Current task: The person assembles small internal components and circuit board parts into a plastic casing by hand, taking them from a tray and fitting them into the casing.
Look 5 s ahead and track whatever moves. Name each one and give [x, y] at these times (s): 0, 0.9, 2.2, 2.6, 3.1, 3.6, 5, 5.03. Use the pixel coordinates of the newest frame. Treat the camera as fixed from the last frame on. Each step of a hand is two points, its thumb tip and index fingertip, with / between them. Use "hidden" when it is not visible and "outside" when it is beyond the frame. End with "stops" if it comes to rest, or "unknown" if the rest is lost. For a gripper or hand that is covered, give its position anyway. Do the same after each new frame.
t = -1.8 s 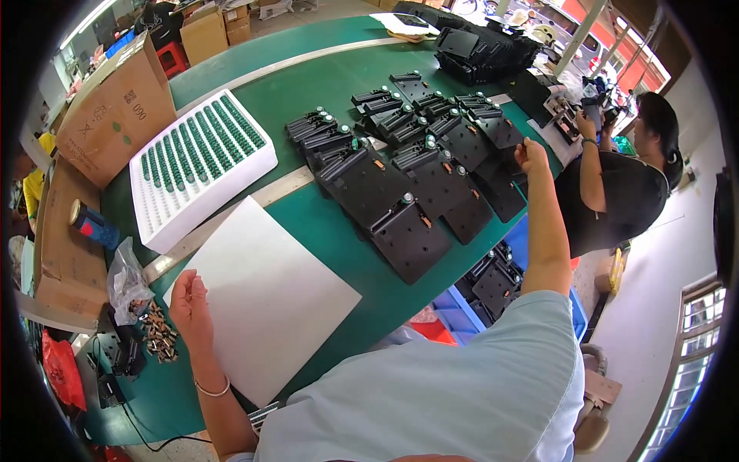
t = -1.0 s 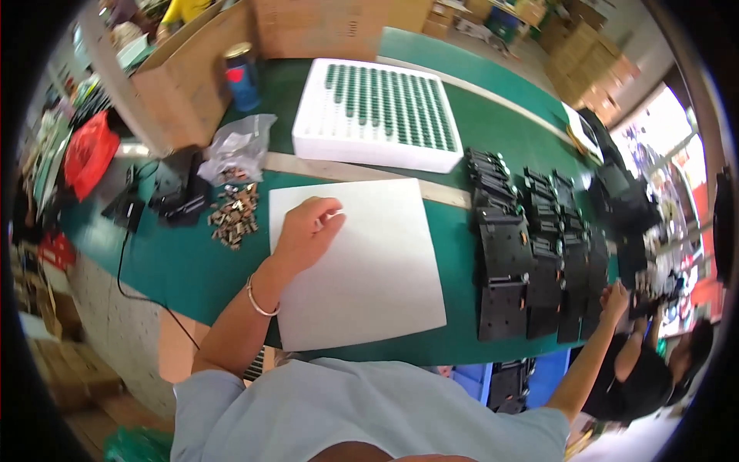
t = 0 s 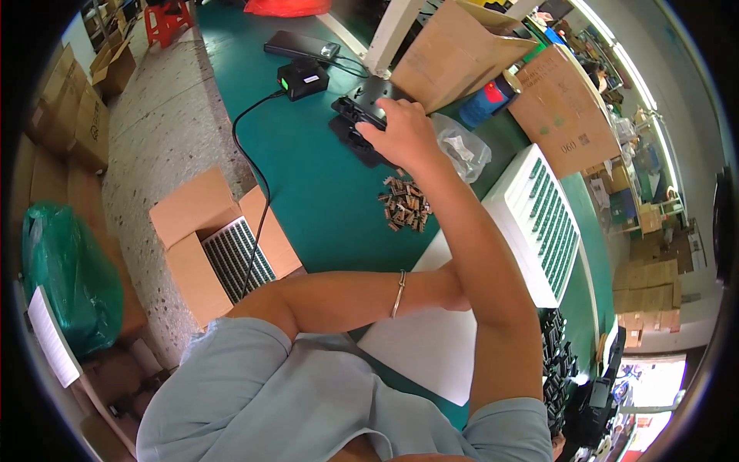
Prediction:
black plastic casing plate: [369, 102] [489, 227] [454, 325] [451, 321] [452, 327] [454, 332] [452, 324] [452, 324]
small round green circuit board: hidden hidden hidden hidden hidden [534, 170] [503, 306] [503, 306]
left hand: [489, 290]/[498, 283] [480, 262]/[475, 262] [453, 299]/[460, 283] [459, 298]/[465, 285] [463, 305]/[468, 289] [465, 309]/[467, 291] [459, 298]/[466, 284] [459, 298]/[466, 284]
right hand: [362, 127]/[380, 111] [511, 298]/[518, 253] [496, 313]/[497, 297] [493, 319]/[495, 302] [530, 271]/[531, 262] [531, 179]/[532, 174] [507, 320]/[511, 307] [509, 321]/[514, 308]

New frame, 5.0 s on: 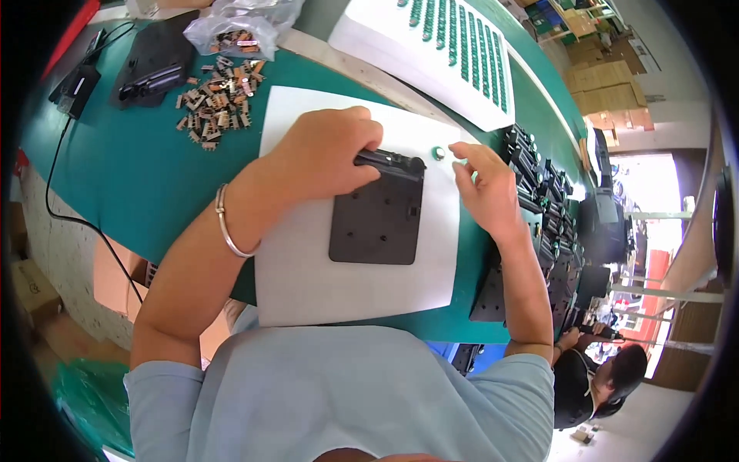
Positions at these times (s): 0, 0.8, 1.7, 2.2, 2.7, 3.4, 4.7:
small round green circuit board: [439, 152] [438, 148] [416, 163] stops
right hand: [457, 168]/[454, 149] [440, 160]/[443, 151] [423, 171]/[429, 161] [423, 171]/[424, 161] [417, 173]/[418, 164] [465, 236]/[470, 218] [426, 279]/[430, 264]

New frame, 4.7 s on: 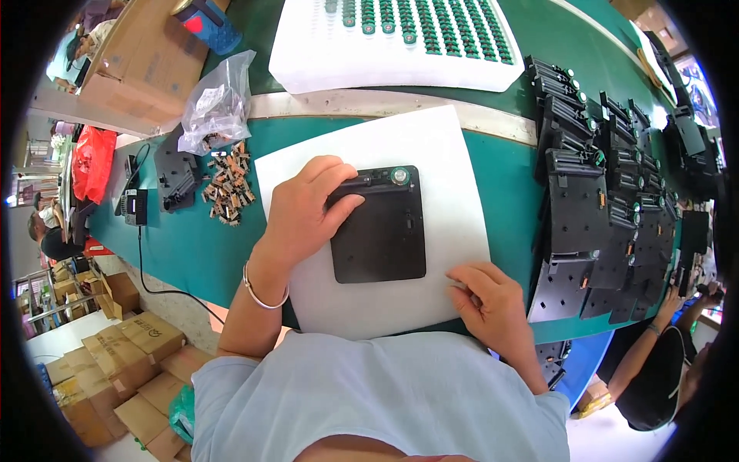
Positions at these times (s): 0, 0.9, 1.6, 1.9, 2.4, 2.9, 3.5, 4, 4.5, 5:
black plastic casing plate: [378, 226] [378, 228] [375, 225] [395, 231] [405, 224] [407, 224] [408, 219] [389, 220] [372, 219] [379, 222]
small copper-colored slide switch: hidden hidden hidden hidden hidden [262, 179] [266, 141] hidden hidden hidden
left hand: [355, 199]/[350, 175] [358, 199]/[353, 173] [361, 198]/[355, 174] [378, 195]/[371, 173] [385, 168]/[388, 151] [383, 172]/[388, 152] [385, 180]/[381, 159] [370, 190]/[364, 169] [346, 189]/[342, 168] [354, 189]/[347, 168]
right hand: [458, 288]/[457, 273] [410, 181]/[405, 167] [413, 177]/[409, 164] [420, 153]/[413, 128] [265, 178]/[262, 171] [275, 184]/[262, 175] [275, 143]/[264, 138] [470, 162]/[461, 150] [426, 166]/[427, 159] [444, 169]/[440, 154]

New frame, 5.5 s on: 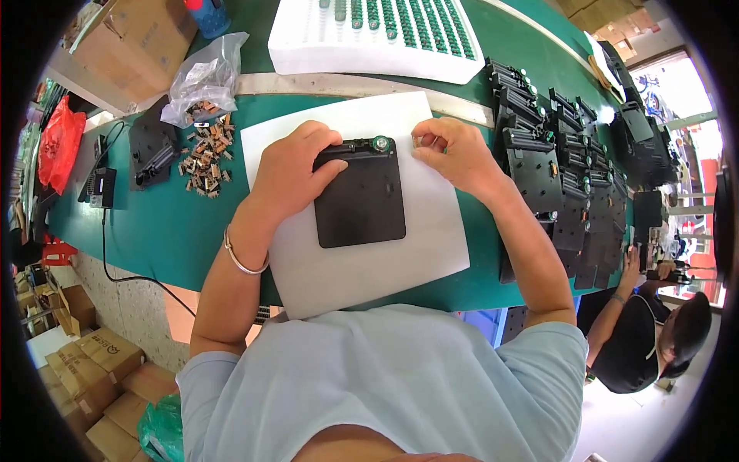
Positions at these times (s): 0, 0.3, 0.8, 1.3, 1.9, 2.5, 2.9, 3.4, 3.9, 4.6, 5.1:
black plastic casing plate: [359, 194] [360, 194] [360, 195] [360, 194] [361, 195] [361, 195] [359, 194] [360, 195] [359, 195] [345, 172] [356, 177]
small round green circuit board: [381, 143] [381, 143] [381, 143] [381, 143] [381, 143] [381, 143] [381, 143] [381, 143] [381, 143] [364, 119] [369, 121]
small copper-colored slide switch: [416, 142] [414, 141] [414, 140] [406, 169] [394, 186] [394, 186] [393, 186] [392, 185] [390, 185] [375, 165] [387, 167]
left hand: [338, 165]/[334, 144] [340, 165]/[336, 143] [340, 166]/[336, 144] [341, 164]/[336, 143] [342, 164]/[337, 142] [342, 164]/[338, 143] [342, 164]/[337, 143] [341, 165]/[336, 145] [338, 165]/[334, 144] [317, 146]/[311, 124] [334, 153]/[323, 131]
right hand: [420, 154]/[418, 139] [415, 151]/[418, 139] [415, 149]/[416, 137] [412, 173]/[406, 164] [402, 191]/[397, 181] [402, 192]/[399, 182] [402, 194]/[398, 181] [400, 193]/[398, 182] [397, 195]/[396, 180] [396, 203]/[392, 179] [400, 214]/[397, 175]

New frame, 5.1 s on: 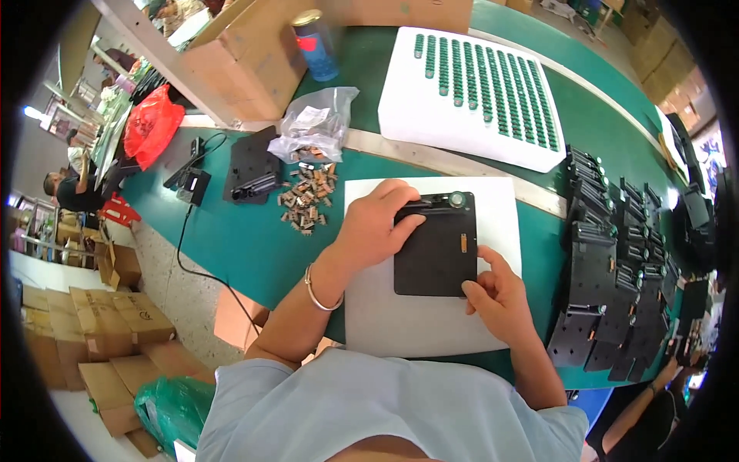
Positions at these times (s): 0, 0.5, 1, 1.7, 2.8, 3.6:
black plastic casing plate: [435, 246] [429, 241] [580, 243] [668, 296] [661, 290] hidden
small copper-colored slide switch: [464, 243] [454, 234] [610, 248] hidden hidden hidden
left hand: [420, 221]/[414, 200] [409, 212]/[404, 191] [402, 203]/[403, 188] [401, 203]/[401, 193] [400, 210]/[401, 200] [435, 214]/[431, 206]
right hand: [466, 286]/[471, 251] [462, 276]/[465, 241] [604, 290]/[606, 266] [668, 322]/[668, 315] [669, 316]/[667, 314] [685, 256]/[687, 250]

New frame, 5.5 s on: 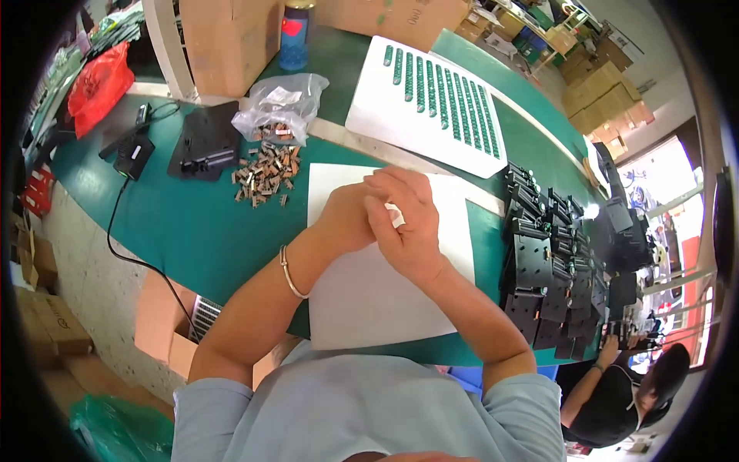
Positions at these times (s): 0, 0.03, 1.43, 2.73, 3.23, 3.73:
left hand: [395, 217]/[395, 209] [394, 216]/[394, 207] [391, 213]/[386, 205] [403, 220]/[405, 208] [388, 226]/[388, 214] [394, 244]/[399, 215]
right hand: [376, 201]/[375, 180] [378, 202]/[379, 181] [395, 193]/[395, 178] [384, 206]/[383, 181] [457, 225]/[460, 206] [450, 225]/[452, 205]

